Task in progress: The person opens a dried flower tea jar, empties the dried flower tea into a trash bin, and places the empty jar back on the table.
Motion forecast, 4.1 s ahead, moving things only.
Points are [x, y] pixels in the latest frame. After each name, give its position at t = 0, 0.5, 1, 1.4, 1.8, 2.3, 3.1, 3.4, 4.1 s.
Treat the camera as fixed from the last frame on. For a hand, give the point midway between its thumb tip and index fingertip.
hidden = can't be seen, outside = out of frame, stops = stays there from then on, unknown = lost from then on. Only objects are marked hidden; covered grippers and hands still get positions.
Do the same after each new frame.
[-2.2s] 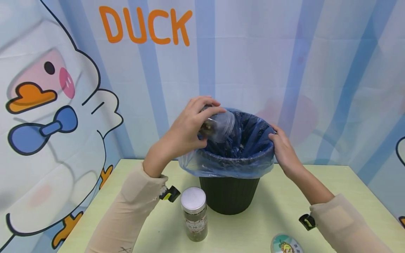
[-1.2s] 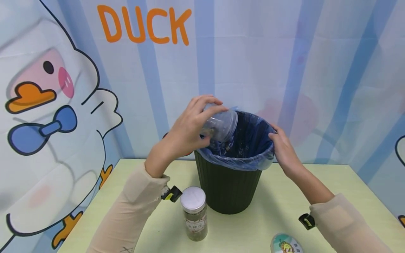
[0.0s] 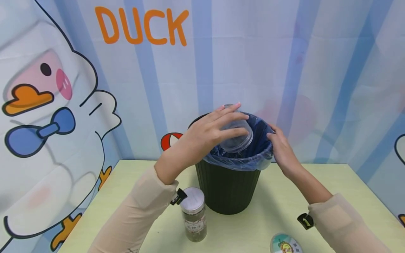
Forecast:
wide clear plastic jar: [235, 132] [237, 133] [224, 126] [221, 120] [219, 118] [212, 119] [210, 140] [211, 152] [226, 186]
left hand: [233, 132] [230, 128] [226, 128] [220, 122] [216, 120] [207, 118] [207, 137] [209, 149] [220, 179]

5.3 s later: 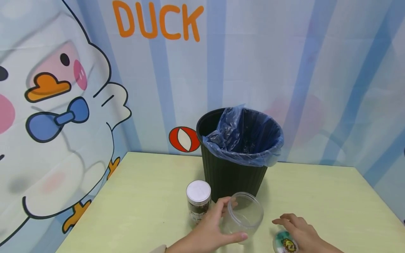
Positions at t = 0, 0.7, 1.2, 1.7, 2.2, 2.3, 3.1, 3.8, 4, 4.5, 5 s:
wide clear plastic jar: [242, 218] [244, 220] [246, 224] [248, 228] [252, 231] stops
left hand: [237, 207] [239, 211] [240, 216] [243, 221] [245, 223] [246, 223] [244, 223] [231, 230] [226, 230] [211, 233] [191, 212]
right hand: [268, 226] [273, 233] [273, 233] [273, 230] [274, 230] [273, 230] [273, 229] [276, 228] [277, 228] [279, 224] [280, 224]

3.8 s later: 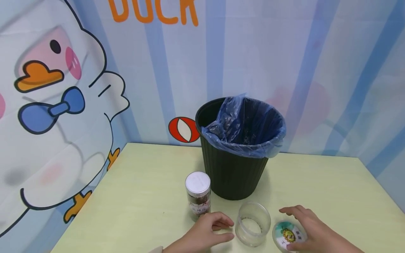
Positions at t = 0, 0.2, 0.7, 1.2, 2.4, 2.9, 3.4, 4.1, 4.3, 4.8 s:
tall flower tea jar with floral label: [199, 202] [199, 202] [199, 202] [199, 202] [197, 202] [197, 203] [200, 198] [208, 204] [210, 204] [211, 200]
white screw lid: [197, 183] [197, 183] [197, 183] [197, 183] [196, 183] [199, 184] [208, 187] [226, 199] [229, 200] [232, 197]
left hand: [231, 221] [226, 222] [211, 224] [191, 203] [199, 191] [199, 192] [203, 193] [210, 197] [211, 197] [213, 195]
right hand: [276, 220] [277, 219] [279, 215] [280, 216] [275, 217] [265, 207] [248, 198] [222, 195] [221, 195] [223, 192]

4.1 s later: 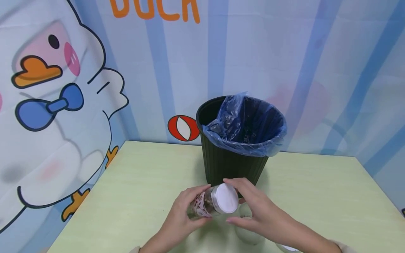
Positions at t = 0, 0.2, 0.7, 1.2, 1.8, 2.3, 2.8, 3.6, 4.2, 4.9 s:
tall flower tea jar with floral label: [209, 202] [211, 202] [212, 199] [215, 196] [219, 195] [221, 194] [220, 195] [223, 189] [222, 196] [219, 202]
white screw lid: [226, 198] [230, 199] [233, 196] [237, 192] [242, 190] [244, 191] [242, 191] [246, 185] [248, 192] [244, 199]
left hand: [210, 196] [211, 196] [213, 193] [215, 190] [220, 188] [221, 189] [220, 189] [219, 184] [219, 194] [219, 196]
right hand: [223, 193] [221, 194] [224, 191] [228, 187] [234, 186] [235, 187] [234, 186] [235, 179] [235, 191] [234, 198]

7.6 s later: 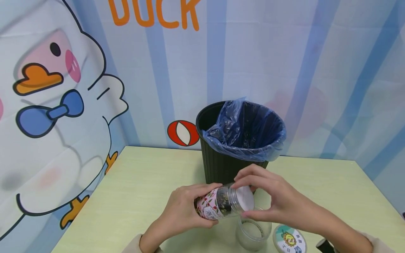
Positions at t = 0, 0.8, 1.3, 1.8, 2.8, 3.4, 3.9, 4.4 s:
right hand: [233, 197] [233, 188] [233, 199] [232, 194] [233, 197] [231, 186] [233, 197] [236, 203]

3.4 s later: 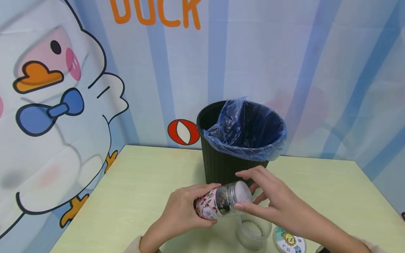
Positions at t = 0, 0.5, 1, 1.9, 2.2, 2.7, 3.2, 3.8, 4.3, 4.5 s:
white screw lid: [242, 195] [244, 199] [244, 200] [244, 197] [244, 202] stops
right hand: [232, 185] [233, 196] [237, 202] [231, 191] [234, 201] [231, 193] [232, 195] [232, 199] [232, 193] [232, 197]

